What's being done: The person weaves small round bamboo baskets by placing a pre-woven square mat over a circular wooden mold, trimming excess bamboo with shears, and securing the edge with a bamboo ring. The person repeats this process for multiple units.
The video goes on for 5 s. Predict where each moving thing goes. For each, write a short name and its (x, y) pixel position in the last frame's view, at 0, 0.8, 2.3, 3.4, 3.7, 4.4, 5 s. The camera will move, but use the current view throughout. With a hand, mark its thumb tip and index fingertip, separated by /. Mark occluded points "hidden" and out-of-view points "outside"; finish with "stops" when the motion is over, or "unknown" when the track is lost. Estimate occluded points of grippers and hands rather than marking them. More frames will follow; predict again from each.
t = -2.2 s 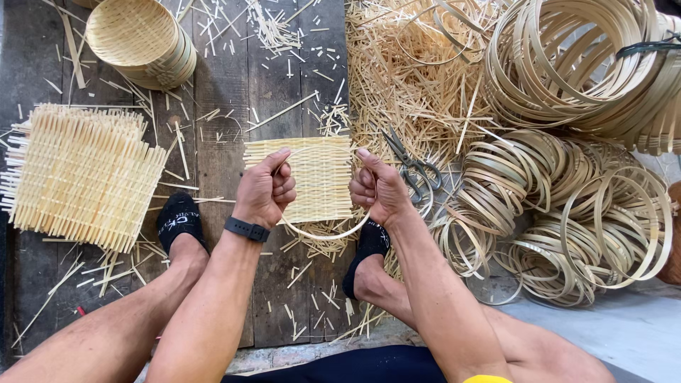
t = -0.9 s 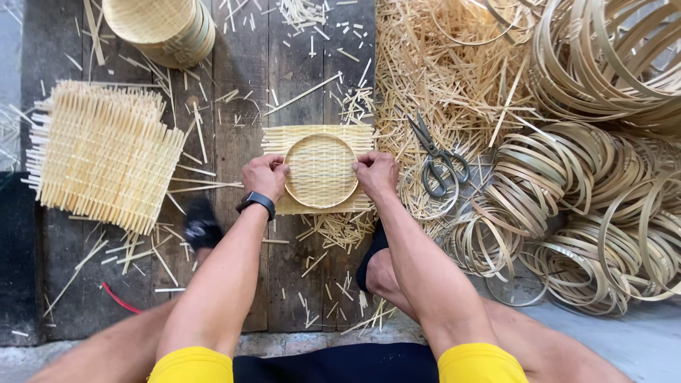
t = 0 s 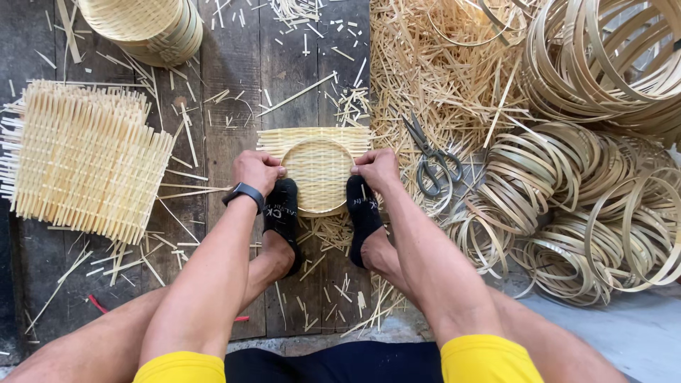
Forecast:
woven bamboo mat: (316, 172) (311, 144) (374, 160) (374, 150) (375, 149) (381, 154) (371, 156)
thin bamboo ring: (318, 177) (314, 173) (343, 175) (354, 175) (354, 175) (356, 180) (349, 177)
metal shears: (430, 154) (430, 154) (430, 154) (421, 199) (391, 185) (388, 179) (391, 179)
left hand: (282, 169)/(278, 163) (315, 139)/(315, 140) (358, 188)/(328, 148) (358, 194)/(349, 153) (357, 196)/(353, 154) (370, 199)/(375, 165) (363, 206)/(371, 173)
right hand: (353, 168)/(356, 164) (315, 167)/(316, 143) (491, 220)/(487, 216) (412, 212)/(428, 202) (405, 196)/(413, 191) (400, 193)/(411, 182) (402, 188)/(413, 189)

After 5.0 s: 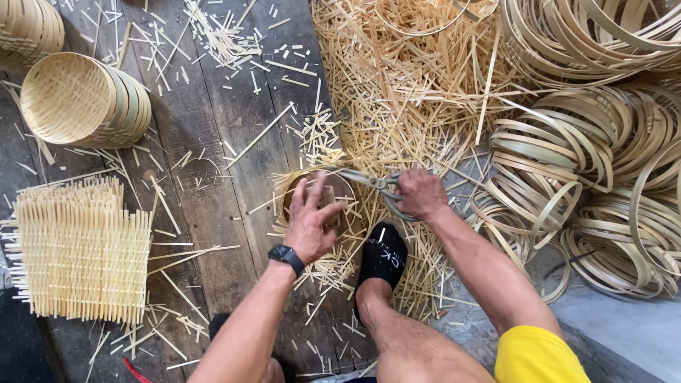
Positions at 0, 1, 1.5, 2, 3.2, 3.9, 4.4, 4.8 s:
thin bamboo ring: (318, 204) (318, 205) (315, 205) (315, 205) (328, 205) (330, 212) (321, 204) (318, 206)
round wooden mold: (318, 204) (318, 208) (316, 208) (316, 208) (326, 213) (330, 213) (323, 203) (322, 205)
metal shears: (379, 185) (376, 187) (373, 187) (373, 185) (415, 167) stops
left hand: (341, 231)/(340, 197) (321, 236)/(336, 197) (342, 221)/(302, 183) (338, 227)/(319, 181) (318, 178)/(314, 174) (303, 209)/(298, 205) (300, 220)/(303, 216) (306, 225)/(309, 220)
right hand: (394, 191)/(407, 190) (396, 191)/(406, 185) (386, 196)/(400, 182) (386, 196)/(403, 180) (359, 199)/(363, 193) (362, 214)/(365, 214) (357, 221)/(355, 218) (350, 218)/(352, 220)

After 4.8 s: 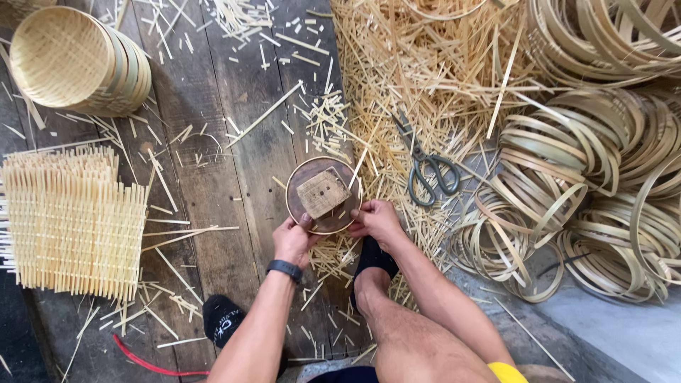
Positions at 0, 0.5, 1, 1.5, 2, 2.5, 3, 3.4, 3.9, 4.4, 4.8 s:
woven bamboo mat: hidden hidden (279, 198) (252, 161) (26, 48) (42, 46) (49, 65) stops
thin bamboo ring: (323, 196) (325, 196) (276, 198) (237, 165) outside (7, 46) (3, 79) stops
round wooden mold: (323, 195) (335, 200) (362, 220) (354, 224) (367, 218) (367, 217) (323, 214) (312, 197) hidden hidden hidden
woven bamboo mat: (75, 234) (75, 234) (75, 234) (75, 234) (75, 234) (75, 234) (75, 234) (75, 234) (291, 213) (302, 208) (299, 195)
left hand: (306, 215)/(310, 209) (310, 189)/(309, 176) (242, 176)/(250, 180) (252, 198)/(267, 185) (89, 97)/(95, 83) (101, 103)/(106, 84) (294, 203)/(292, 191) (152, 229)/(107, 205) (280, 258)/(292, 238) (265, 218)/(260, 208) (262, 211)/(257, 197)
right hand: (352, 210)/(354, 212) (324, 210)/(355, 183) (384, 227)/(363, 204) (377, 231)/(367, 204) (394, 223)/(376, 210) (395, 219)/(376, 212) (359, 194)/(339, 189) (352, 206)/(347, 205) (350, 200)/(339, 199) (333, 206)/(336, 192) (374, 190)/(387, 177)

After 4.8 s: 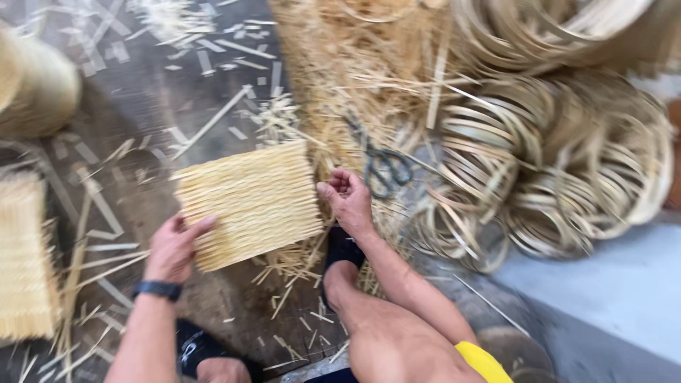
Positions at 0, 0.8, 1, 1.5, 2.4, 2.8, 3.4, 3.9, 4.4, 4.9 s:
woven bamboo mat: (249, 204) (256, 191) stops
thin bamboo ring: hidden (459, 166) (398, 186) (333, 351) (287, 265) (260, 229) (263, 241) (247, 216) (254, 183) (255, 181)
left hand: (210, 223)/(203, 211) (331, 215)/(325, 192) (391, 232)/(398, 203) (240, 216)/(288, 278) (158, 217)/(221, 229) (164, 191)/(201, 211) (203, 194)/(206, 227) (165, 184)/(197, 200) (215, 189)/(206, 180) (216, 189)/(206, 181)
right hand: (321, 186)/(332, 172) (500, 190)/(493, 184) (430, 185)/(422, 184) (285, 307)/(287, 291) (295, 207)/(292, 178) (334, 166)/(310, 192) (297, 171)/(319, 203) (306, 176)/(291, 189) (293, 170)/(294, 162) (294, 168)/(296, 160)

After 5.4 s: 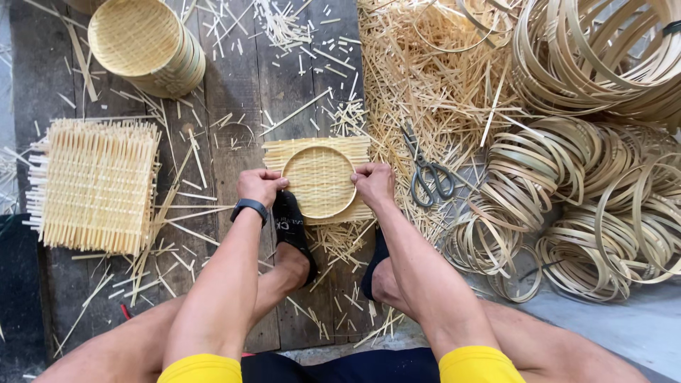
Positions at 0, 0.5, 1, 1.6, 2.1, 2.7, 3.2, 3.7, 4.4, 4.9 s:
round wooden mold: hidden hidden hidden hidden hidden (327, 184) (338, 180) (336, 182) (342, 182) (343, 186)
metal shears: (422, 163) (422, 163) (422, 163) (422, 163) (422, 163) (417, 172) (418, 197) (376, 200) (393, 192) (386, 188)
woven bamboo mat: (318, 180) (318, 180) (323, 174) (317, 185) (318, 177) (330, 177) (336, 175) (332, 174) (340, 175) (343, 179)
thin bamboo ring: (319, 182) (316, 183) (322, 179) (317, 184) (318, 177) (327, 184) (338, 180) (336, 182) (342, 182) (343, 186)
left hand: (285, 181)/(278, 176) (282, 185)/(276, 181) (317, 148)/(319, 143) (314, 147)/(313, 152) (324, 159)/(316, 145) (334, 199)/(307, 172) (351, 195)/(342, 159) (347, 204)/(328, 157) (361, 201)/(338, 160) (352, 206)/(356, 166)
right hand: (354, 176)/(355, 171) (350, 175)/(354, 172) (302, 214)/(304, 165) (319, 147)/(327, 156) (403, 117)/(407, 130) (419, 201)/(438, 184) (407, 211)/(422, 213) (368, 208)/(375, 223) (405, 198)/(413, 198) (396, 197)/(407, 188)

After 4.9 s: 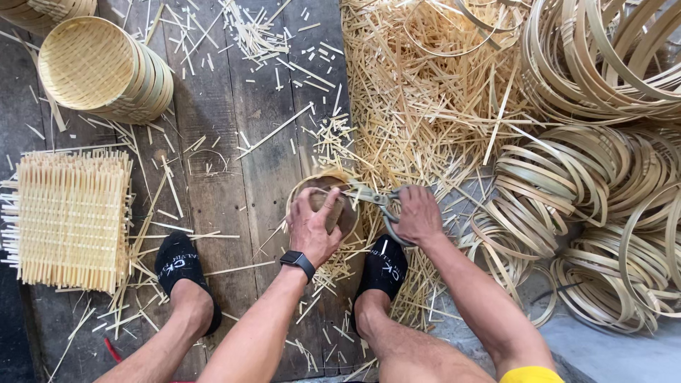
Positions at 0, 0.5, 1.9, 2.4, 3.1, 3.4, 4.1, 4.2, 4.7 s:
round wooden mold: (323, 210) (323, 212) (323, 219) (318, 216) (309, 218) (314, 221) (326, 226) (329, 225) (326, 219)
metal shears: (380, 200) (373, 196) (368, 197) (364, 197) (369, 198) (365, 196) (414, 178) stops
thin bamboo ring: (323, 210) (323, 212) (323, 219) (318, 216) (309, 218) (314, 221) (326, 222) stops
left hand: (335, 229)/(338, 188) (328, 236)/(349, 213) (331, 245)/(329, 194) (334, 233)/(311, 193) (316, 243)/(324, 201) (315, 249)/(336, 213) (321, 189)/(318, 186) (325, 187)/(320, 184) (290, 199)/(285, 194)
right hand: (391, 210)/(404, 199) (393, 209)/(400, 198) (380, 211)/(395, 192) (380, 210)/(391, 191) (385, 210)/(397, 194) (382, 205)/(389, 194) (354, 213)/(358, 209) (353, 210)/(356, 210) (359, 217)/(370, 214)

